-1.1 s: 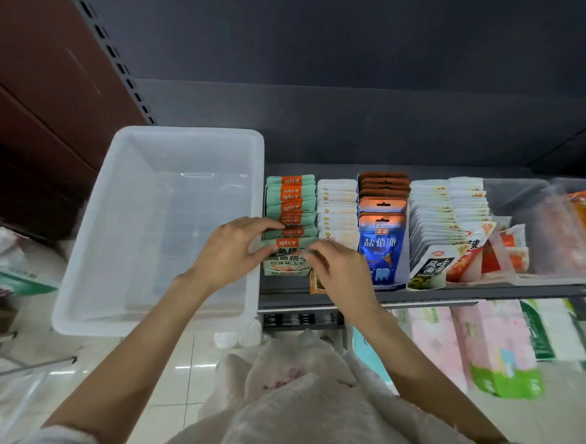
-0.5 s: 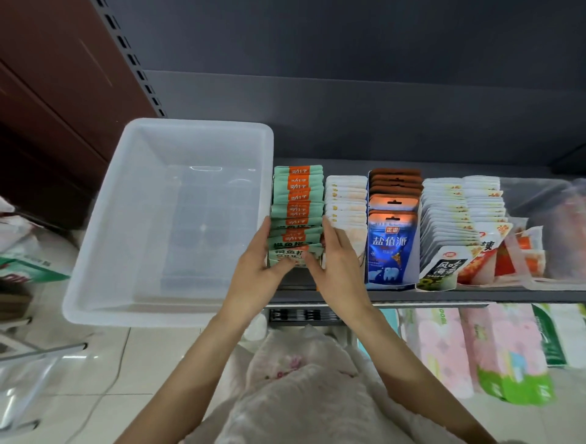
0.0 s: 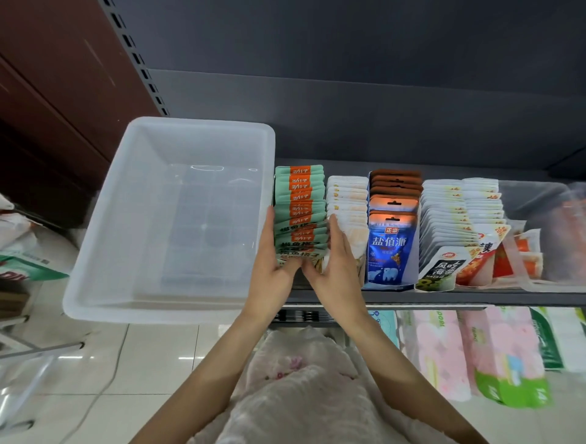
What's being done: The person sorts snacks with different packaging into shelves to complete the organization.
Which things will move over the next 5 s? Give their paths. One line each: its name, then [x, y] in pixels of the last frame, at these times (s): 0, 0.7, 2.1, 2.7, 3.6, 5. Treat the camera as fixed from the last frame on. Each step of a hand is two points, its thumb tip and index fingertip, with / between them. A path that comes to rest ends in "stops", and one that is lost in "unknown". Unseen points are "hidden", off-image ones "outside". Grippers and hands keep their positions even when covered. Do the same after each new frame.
row of green and orange snack packets: [300, 213] [299, 226] [299, 228] [300, 228] [306, 226] [299, 230]
left hand: [296, 254]/[280, 206] [288, 247]/[268, 213] [291, 202]/[277, 173] [295, 189]/[274, 159] [326, 215]/[287, 175] [290, 197]/[286, 176]
right hand: [300, 255]/[329, 211] [309, 248]/[322, 212] [305, 199]/[311, 170] [316, 171]/[308, 160] [312, 174]/[301, 160] [305, 205]/[316, 180]

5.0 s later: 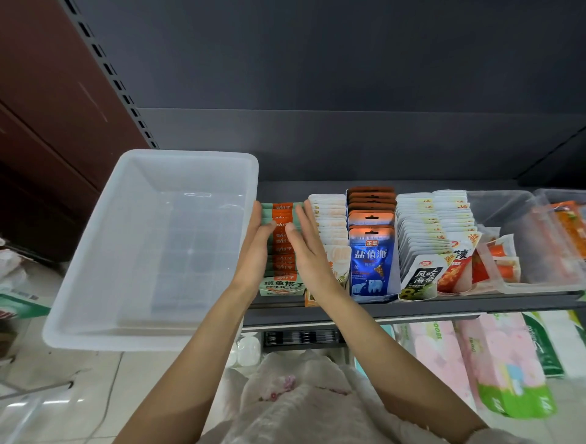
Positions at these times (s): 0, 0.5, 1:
left hand: [272, 217]/[268, 198] [265, 213]/[256, 193] [254, 227]/[237, 201]
right hand: [285, 223]/[296, 200] [297, 216]/[297, 194] [282, 223]/[297, 190]

